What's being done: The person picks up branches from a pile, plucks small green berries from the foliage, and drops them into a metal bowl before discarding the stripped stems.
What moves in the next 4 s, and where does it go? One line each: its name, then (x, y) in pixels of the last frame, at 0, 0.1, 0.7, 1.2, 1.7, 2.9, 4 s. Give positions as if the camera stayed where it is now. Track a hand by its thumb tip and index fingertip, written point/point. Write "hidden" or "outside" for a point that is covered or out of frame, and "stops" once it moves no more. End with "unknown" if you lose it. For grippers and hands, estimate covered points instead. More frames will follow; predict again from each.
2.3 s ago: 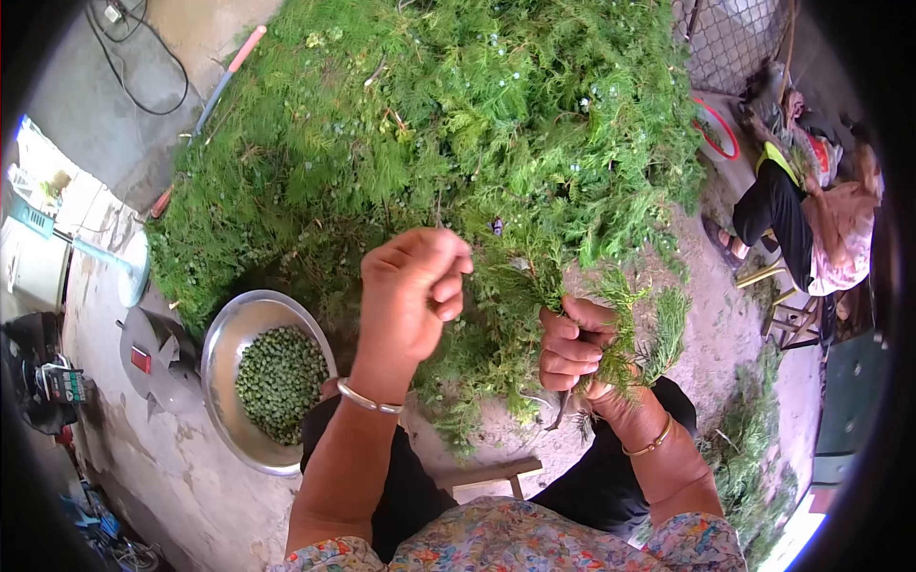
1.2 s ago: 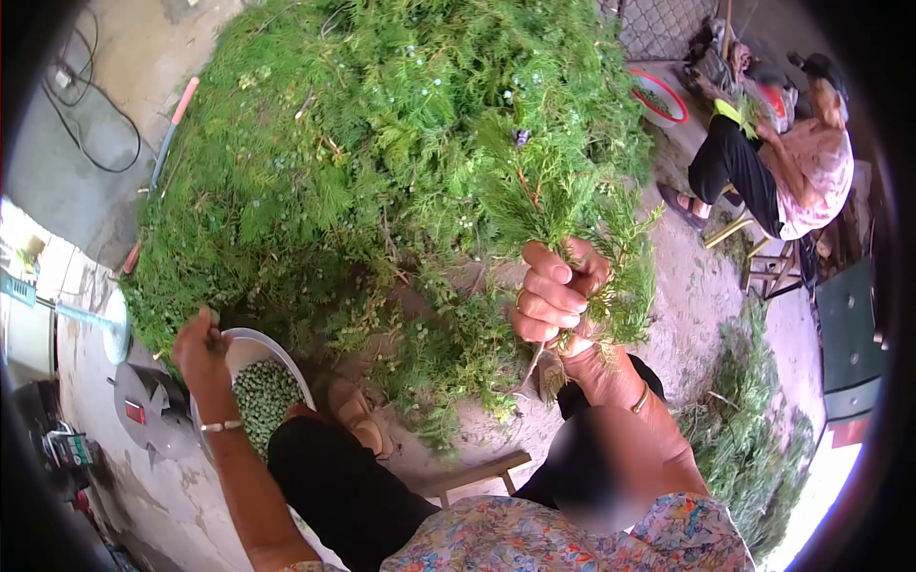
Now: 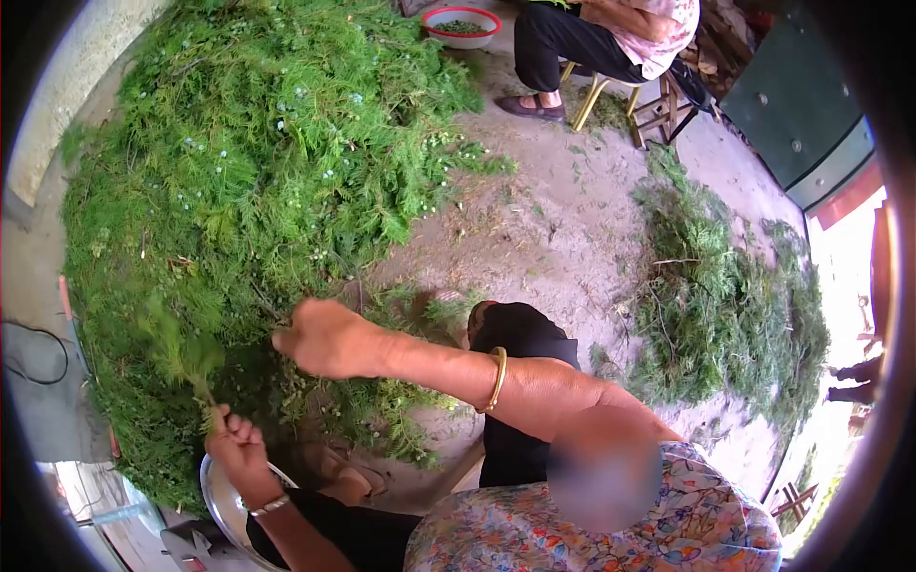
small green cypress sprig: (189, 360) (206, 397) hidden hidden hidden hidden hidden
forked cypress branch with woody stem: hidden hidden hidden (408, 382) (382, 383) (201, 373) (207, 399)
left hand: (216, 409)/(225, 409) (212, 410)/(218, 411) (297, 286)/(286, 273) (412, 397)/(409, 386) (372, 375)/(371, 379) (160, 393)/(158, 371) (167, 397)/(164, 385)
right hand: (286, 351)/(301, 353) (328, 378)/(339, 365) (392, 332)/(389, 327) (379, 309)/(382, 286) (369, 331)/(372, 316) (237, 355)/(223, 336) (251, 416)/(244, 386)

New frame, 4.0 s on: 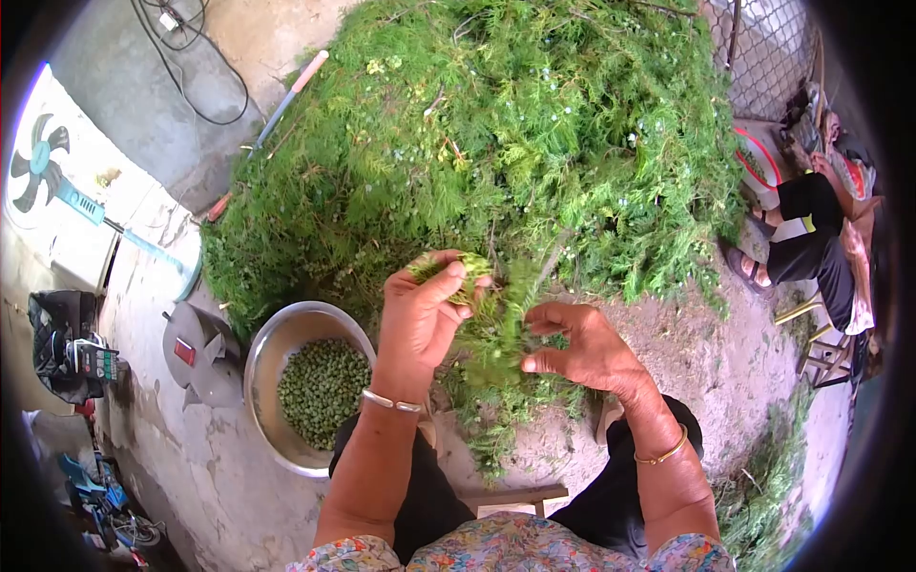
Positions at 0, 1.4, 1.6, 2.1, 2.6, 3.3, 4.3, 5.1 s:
forked cypress branch with woody stem: (494, 307) (576, 289) (568, 281) (566, 271) (557, 303) (560, 306) (553, 311) (591, 279)
left hand: (461, 269)/(463, 255) (501, 303)/(491, 306) (495, 304)/(487, 302) (404, 289)/(394, 315) (484, 327)/(483, 339) (497, 329)/(498, 332) (498, 322)/(490, 325) (416, 255)/(422, 267)
right hand: (530, 359)/(532, 326) (597, 302)/(592, 287) (607, 288)/(588, 287) (595, 292)/(593, 285) (580, 331)/(585, 303) (580, 331)/(590, 307) (577, 335)/(591, 312) (596, 309)/(607, 310)

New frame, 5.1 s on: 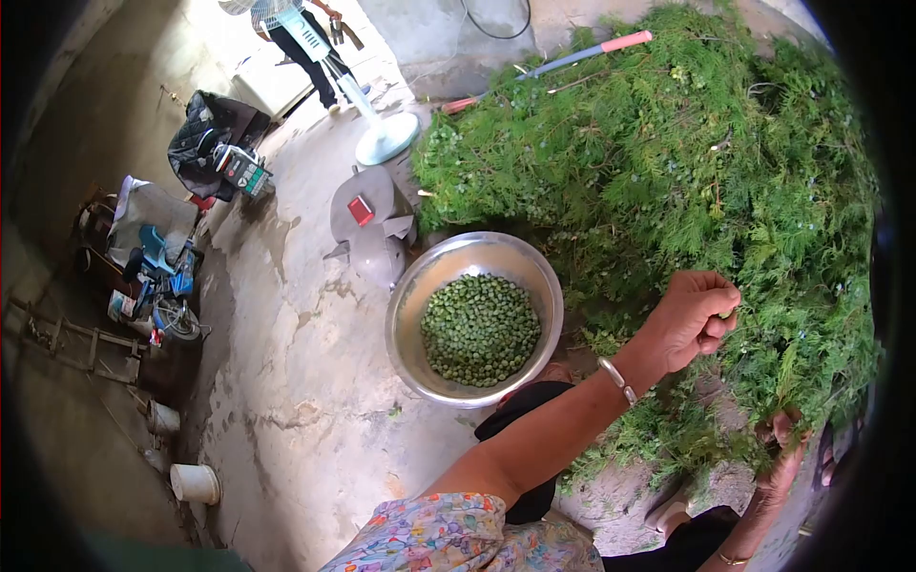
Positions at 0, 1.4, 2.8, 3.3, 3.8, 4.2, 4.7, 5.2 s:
forked cypress branch with woody stem: (787, 389) (767, 392) (778, 382) (792, 386) (791, 389) (775, 382) (779, 390) (782, 395)
left hand: (736, 293)/(734, 305) (750, 383)/(737, 377) (759, 360)/(752, 361) (758, 343)/(754, 343) (760, 436)/(753, 418) (758, 410)/(748, 410) (760, 401)/(754, 410) (767, 398)/(759, 401)
right hand: (781, 414)/(780, 420) (740, 419)/(757, 409) (787, 392)/(776, 402) (784, 397)/(776, 430) (784, 397)/(778, 422) (775, 393)/(771, 414) (761, 406)/(759, 411) (766, 409)/(764, 417)

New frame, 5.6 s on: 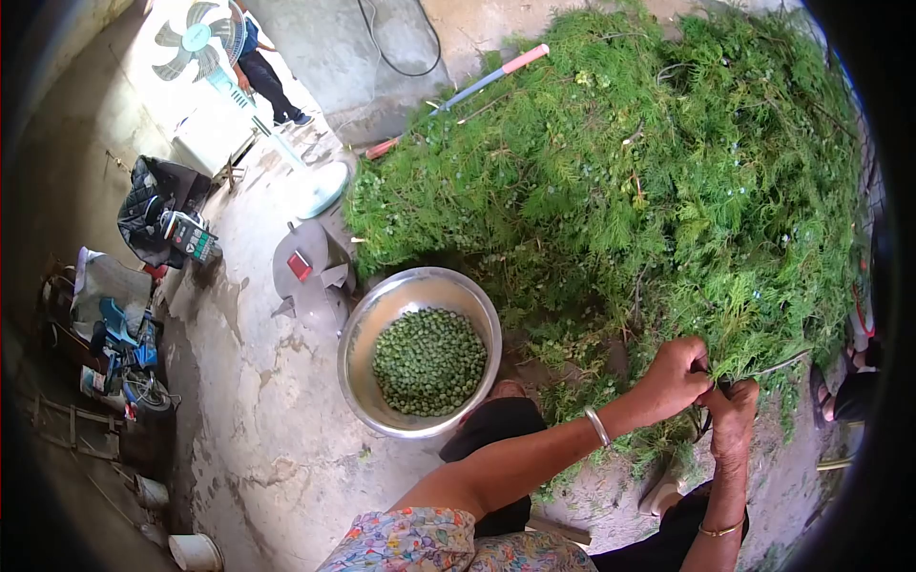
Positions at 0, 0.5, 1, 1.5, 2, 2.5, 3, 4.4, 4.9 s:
forked cypress branch with woody stem: (727, 360) (751, 361) (768, 362) (723, 357) (755, 373) (744, 396) (766, 392) hidden hidden
handful of green berries: hidden hidden hidden hidden (703, 347) (680, 360) (689, 376) hidden hidden
left hand: (703, 379)/(700, 373) (693, 327)/(699, 330) (702, 366)/(702, 361) (710, 367)/(701, 381) (701, 331)/(706, 350) (700, 333)/(705, 348) (709, 363)/(706, 365) (705, 394)/(699, 388) (699, 399)/(690, 404)
right hand: (705, 392)/(715, 394) (729, 381)/(725, 385) (757, 369)/(756, 377) (708, 387)/(709, 389) (749, 379)/(741, 387) (778, 365)/(764, 376) (798, 370)/(791, 384) (771, 369)/(771, 345) (700, 411)/(702, 409)

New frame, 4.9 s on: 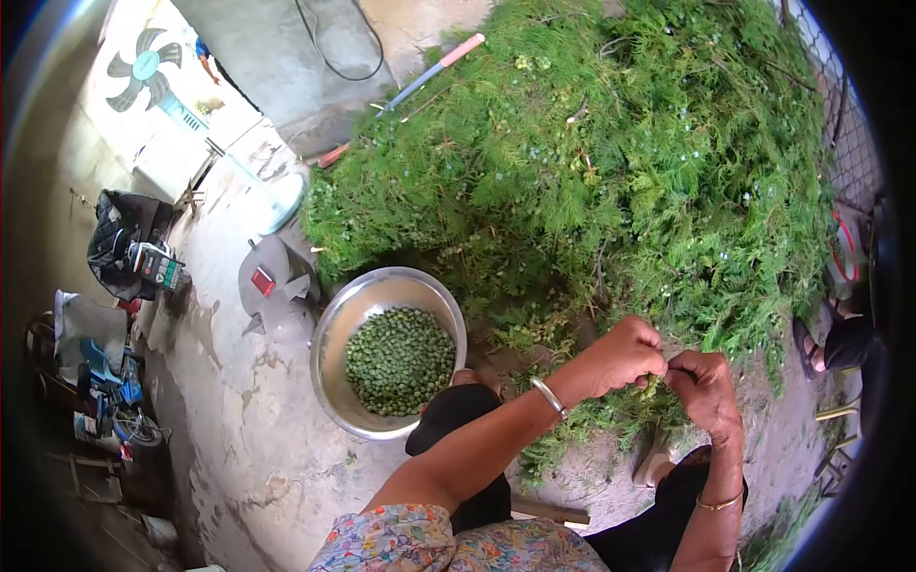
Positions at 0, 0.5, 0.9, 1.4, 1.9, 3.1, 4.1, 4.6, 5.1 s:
thin berry-laden twig: (658, 383) (692, 323) (672, 324) (657, 322) (660, 322) (663, 337) (664, 327) (677, 326) (676, 352)
handful of green berries: hidden hidden hidden hidden hidden (629, 353) (627, 342) (651, 333) (641, 326)
left hand: (666, 367)/(658, 372) (660, 311)/(657, 320) (670, 334)/(652, 351) (660, 323)/(647, 339) (661, 329)/(641, 342) (645, 310)/(644, 327) (640, 294)/(657, 315) (685, 333)/(671, 329) (630, 281)/(628, 275)
right hand: (671, 378)/(673, 377) (699, 331)/(698, 343) (681, 335)/(680, 343) (662, 334)/(661, 343) (667, 337)/(667, 356) (697, 332)/(687, 334) (679, 334)/(669, 340) (675, 343)/(667, 355) (695, 351)/(690, 374)

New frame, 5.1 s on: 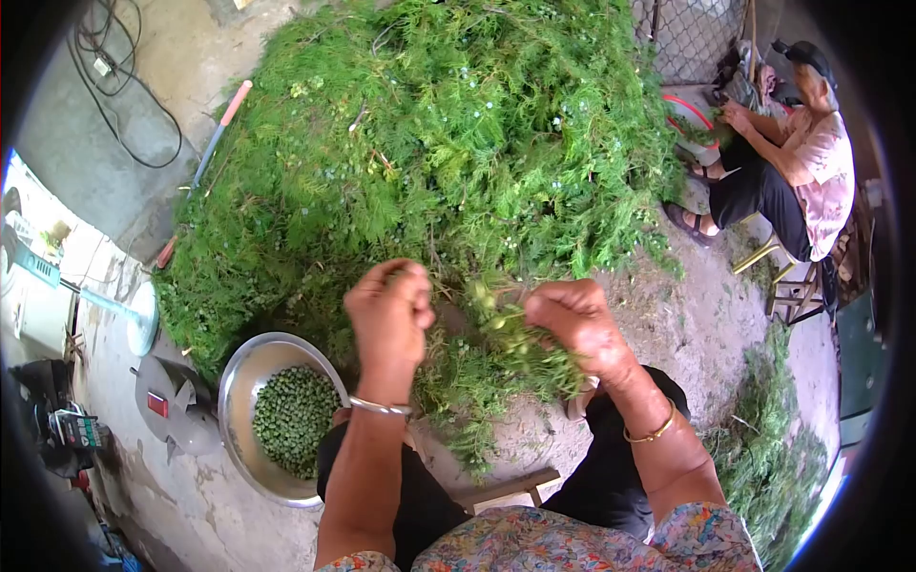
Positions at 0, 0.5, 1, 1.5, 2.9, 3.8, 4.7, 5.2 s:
thin berry-laden twig: (504, 315) (522, 309) (496, 289) (501, 297) (499, 308) (484, 312) (506, 299) (500, 301)
handful of green berries: (448, 310) (437, 308) (447, 314) (458, 321) (444, 319) (448, 330) hidden hidden
left hand: (421, 270)/(418, 264) (415, 274)/(454, 280) (479, 302)/(479, 294) (465, 298)/(474, 291) (437, 280)/(455, 292) (459, 303)/(457, 300) (246, 402)/(228, 391) (262, 359)/(269, 360)
right hand: (524, 305)/(532, 328) (529, 291)/(526, 309) (495, 320)/(499, 324) (503, 315)/(499, 320) (509, 322)/(514, 330) (495, 326)/(504, 341) (505, 276)/(504, 300) (512, 265)/(507, 308)

